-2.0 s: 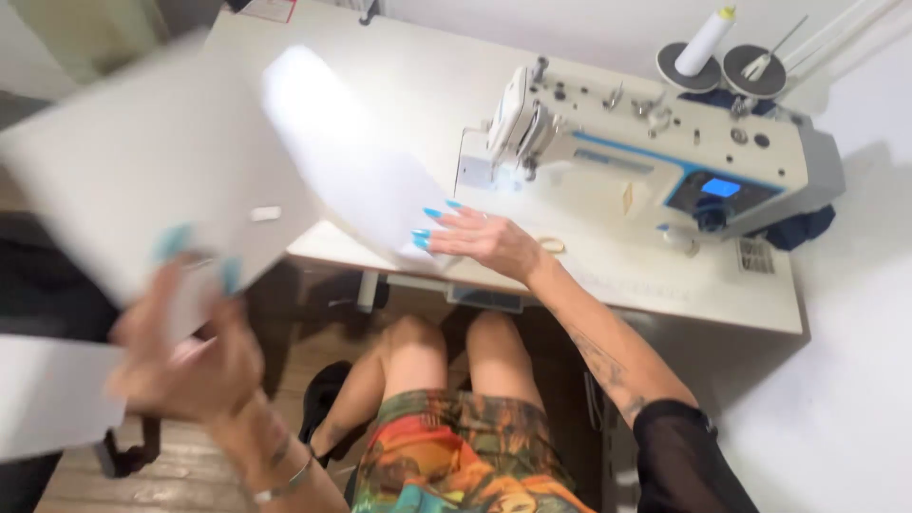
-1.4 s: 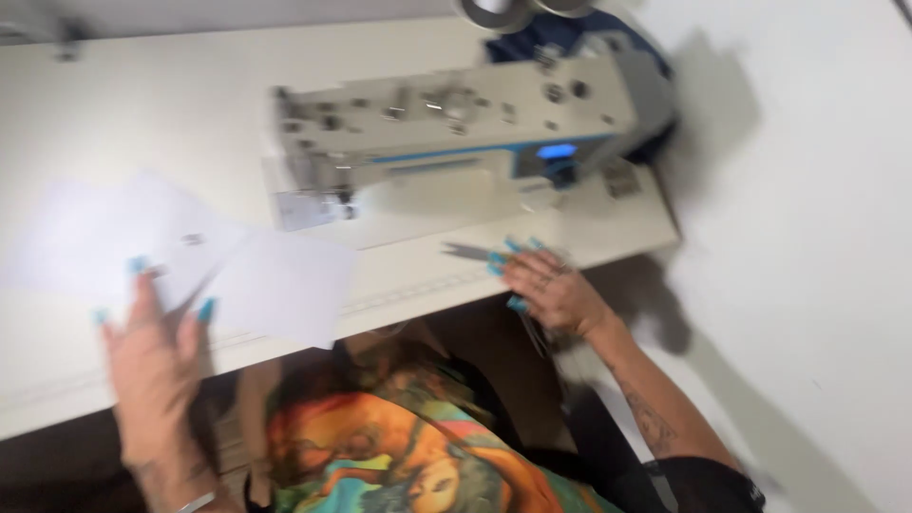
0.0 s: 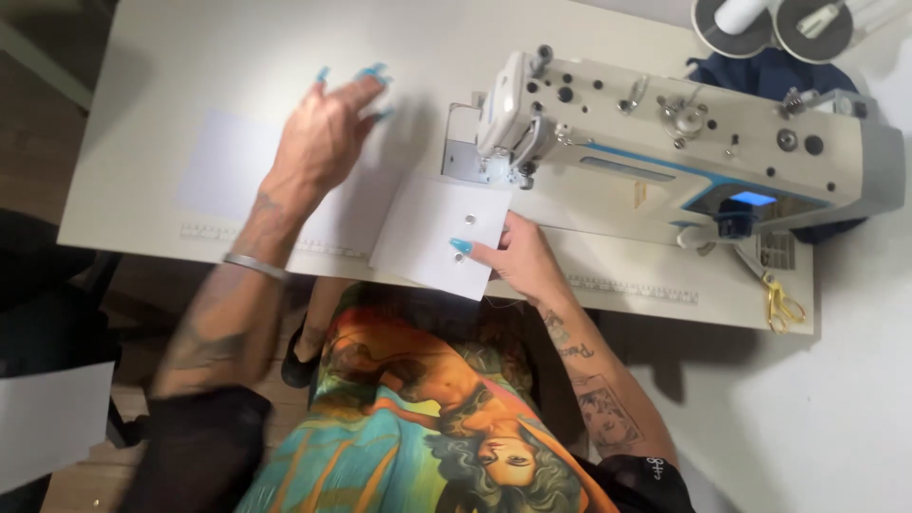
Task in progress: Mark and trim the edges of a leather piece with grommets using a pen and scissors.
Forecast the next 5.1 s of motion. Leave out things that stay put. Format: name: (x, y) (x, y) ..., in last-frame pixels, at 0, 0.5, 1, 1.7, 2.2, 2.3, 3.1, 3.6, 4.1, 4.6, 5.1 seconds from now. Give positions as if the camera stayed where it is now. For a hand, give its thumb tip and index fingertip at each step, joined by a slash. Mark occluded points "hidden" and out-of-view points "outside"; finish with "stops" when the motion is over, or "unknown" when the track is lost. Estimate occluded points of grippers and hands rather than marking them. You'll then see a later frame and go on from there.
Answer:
small white piece with two grommets: (440, 235) (439, 225) (404, 210) (400, 219) (396, 216) (397, 216) (396, 215) (402, 217) (427, 205) (385, 218) (402, 214)
long white rectangular piece: (339, 194) (339, 194) (339, 194) (339, 194) (339, 194) (339, 194) (320, 205) (357, 156) (423, 135) (400, 136) (402, 137)
left hand: (374, 127)/(382, 92) (328, 231)/(336, 186) (316, 241)/(325, 195) (314, 228)/(324, 184) (317, 229)/(327, 184) (317, 230)/(325, 185) (356, 236)/(367, 189) (362, 196)/(395, 169) (407, 166)/(446, 139) (383, 182)/(419, 152) (383, 158)/(405, 123)
right hand: (465, 244)/(480, 225) (490, 228)/(493, 226) (470, 239)/(456, 236) (430, 273)/(413, 240) (426, 267)/(413, 233) (427, 267)/(413, 232) (430, 266)/(415, 232) (385, 320)/(399, 253) (376, 299)/(409, 245) (437, 283)/(457, 239) (433, 266)/(440, 226)

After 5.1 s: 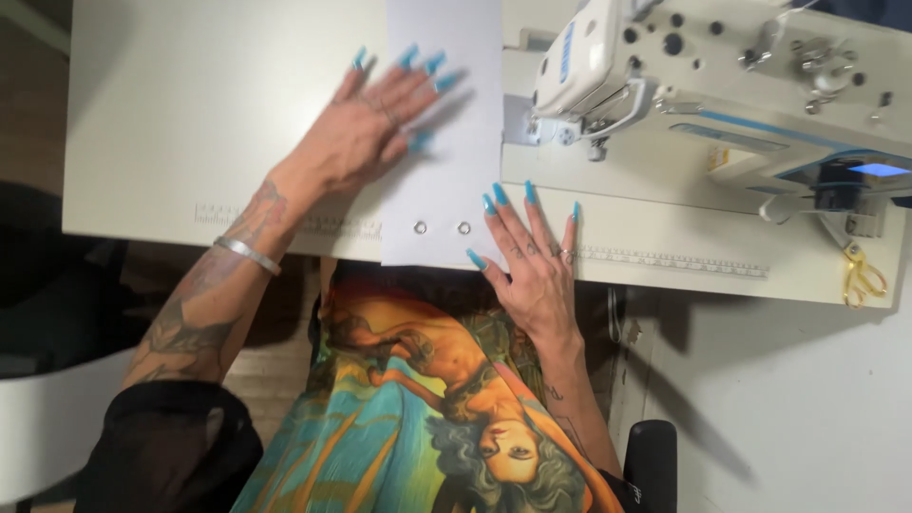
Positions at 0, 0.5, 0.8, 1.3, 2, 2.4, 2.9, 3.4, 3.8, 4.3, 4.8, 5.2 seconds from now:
left hand: (423, 134)/(449, 88) (390, 105)/(415, 80) (384, 106)/(414, 79) (393, 110)/(416, 82) (388, 110)/(413, 78) (390, 111)/(414, 80) (385, 110)/(414, 81) (386, 110)/(415, 82) (386, 108)/(416, 82) (404, 100)/(435, 70) (500, 58)/(524, 12) (496, 53)/(517, 12)

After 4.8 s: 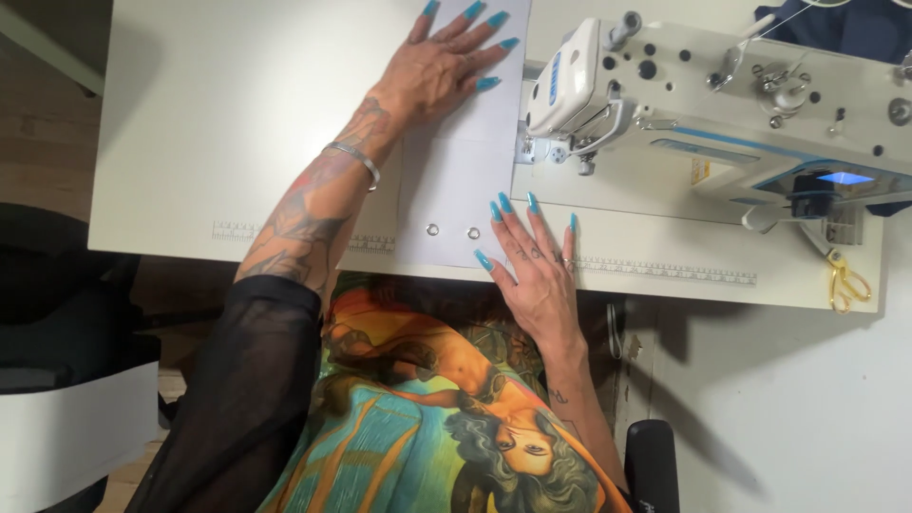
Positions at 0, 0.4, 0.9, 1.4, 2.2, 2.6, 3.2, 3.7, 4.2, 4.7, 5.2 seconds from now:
left hand: (494, 80)/(514, 40) (490, 76)/(508, 40) (442, 81)/(455, 46) (438, 80)/(453, 46) (442, 85)/(447, 81) (441, 84)/(445, 80) (429, 86)/(448, 59) (426, 80)/(449, 49) (441, 82)/(454, 48) (428, 80)/(451, 49) (425, 81)/(448, 51)

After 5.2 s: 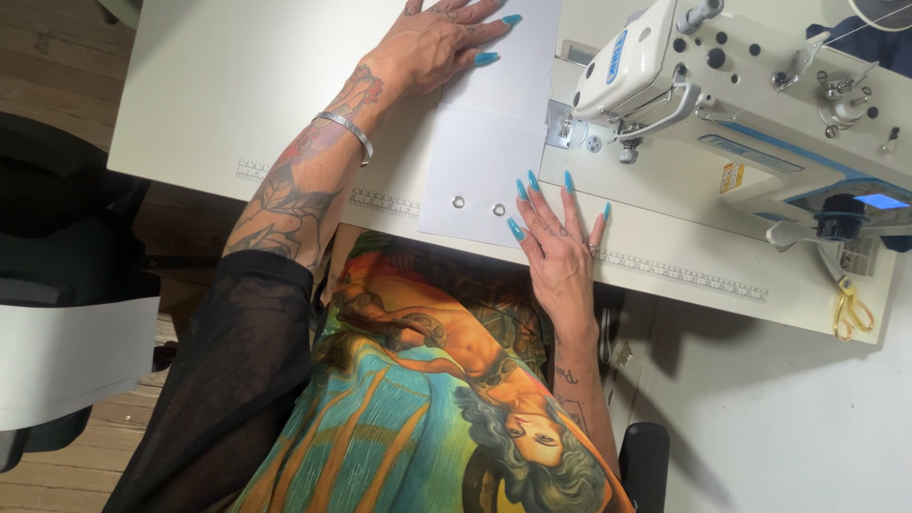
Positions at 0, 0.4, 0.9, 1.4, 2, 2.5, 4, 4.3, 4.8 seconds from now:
small white piece with two grommets: (483, 177) (483, 177) (483, 177) (478, 216) (485, 200) (492, 188) (518, 185) stops
long white rectangular piece: (494, 86) (494, 86) (494, 86) (492, 121) (492, 100) (493, 88) (531, 100) stops
left hand: (477, 50)/(505, 23) (475, 52)/(505, 24) (519, 161)/(540, 115) (513, 192)/(535, 149) (515, 173)/(535, 132) (526, 153)/(550, 109) (546, 154)/(577, 113) (539, 149)/(567, 114) (539, 149)/(567, 114)
right hand: (517, 232)/(517, 200) (519, 233)/(518, 199) (526, 234)/(524, 200) (524, 287)/(508, 292) (539, 248)/(532, 249) (547, 239)/(538, 240) (556, 237)/(549, 239) stops

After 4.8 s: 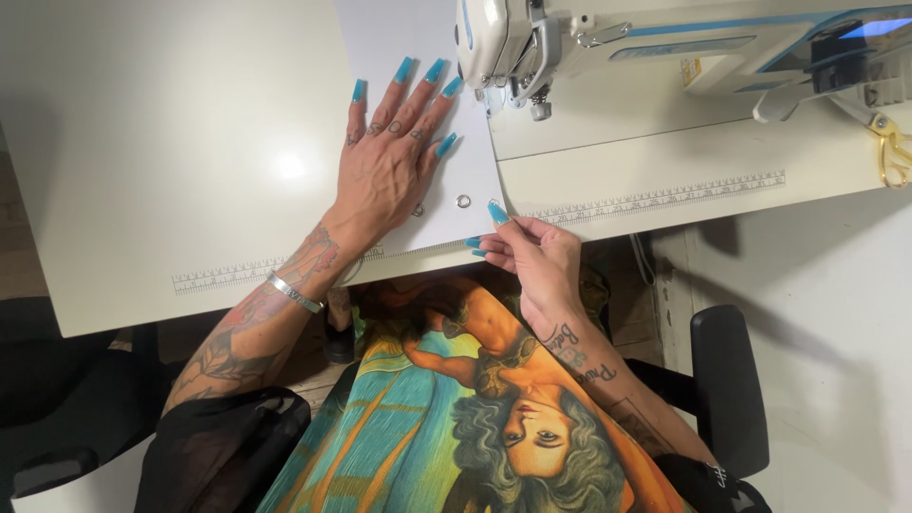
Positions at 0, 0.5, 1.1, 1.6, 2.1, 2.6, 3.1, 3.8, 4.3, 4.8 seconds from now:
small white piece with two grommets: (436, 180) (434, 178) (433, 180) (433, 180) (431, 182) (432, 187) (433, 202) (431, 214) (426, 221) (429, 224)
long white rectangular piece: (412, 83) (409, 80) (409, 81) (410, 81) (408, 81) (410, 88) (415, 133) (411, 135) (405, 145) (404, 137)
left hand: (438, 141)/(449, 90) (437, 142)/(447, 93) (438, 142)/(448, 92) (440, 144)/(447, 95) (440, 144)/(447, 90) (443, 152)/(449, 96) (467, 165)/(450, 113) (461, 177)/(445, 120) (457, 181)/(452, 127) (457, 179)/(453, 127)
right hand: (499, 217)/(495, 224) (496, 220)/(492, 226) (495, 222)/(492, 225) (496, 221)/(492, 225) (495, 222)/(491, 225) (493, 225)/(490, 231) (493, 242)/(488, 242) (473, 305)/(482, 273) (468, 314)/(479, 279) (466, 323)/(480, 287)

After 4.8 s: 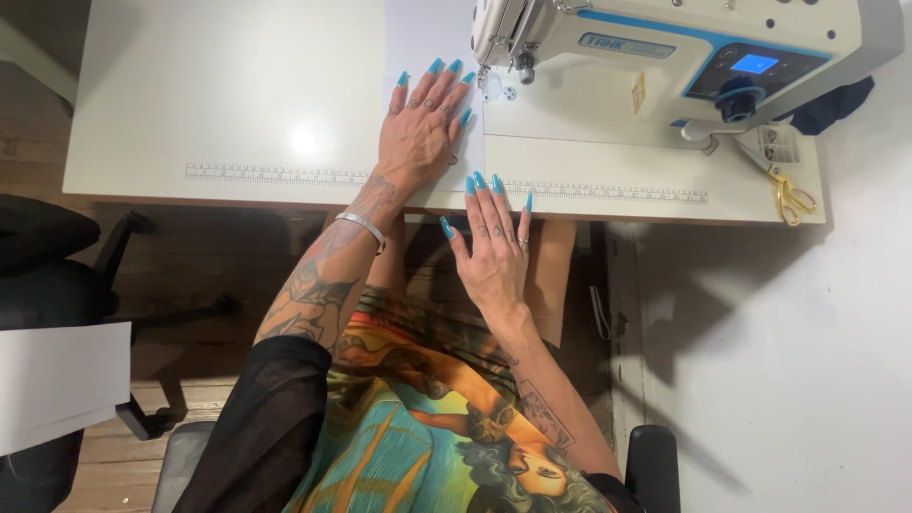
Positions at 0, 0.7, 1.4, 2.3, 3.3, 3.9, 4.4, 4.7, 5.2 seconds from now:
small white piece with two grommets: (435, 143) (436, 120) (435, 92) (441, 57) (440, 46) (438, 39) (439, 30) stops
long white rectangular piece: (432, 60) (435, 57) (430, 40) (440, 12) (436, 5) outside outside outside outside
left hand: (464, 115)/(467, 79) (463, 90)/(469, 55) (460, 66)/(466, 34) (458, 32)/(470, 2) (454, 15)/(443, 27) (458, 6)/outside (461, 1)/outside (460, 1)/outside (465, 4)/outside
right hand: (450, 224)/(469, 190) (444, 205)/(471, 162) (441, 184)/(468, 139) (433, 153)/(469, 104) (432, 170)/(465, 119) (432, 171)/(465, 121) (432, 168)/(464, 120) (431, 167)/(463, 115) (669, 146)/(686, 122)

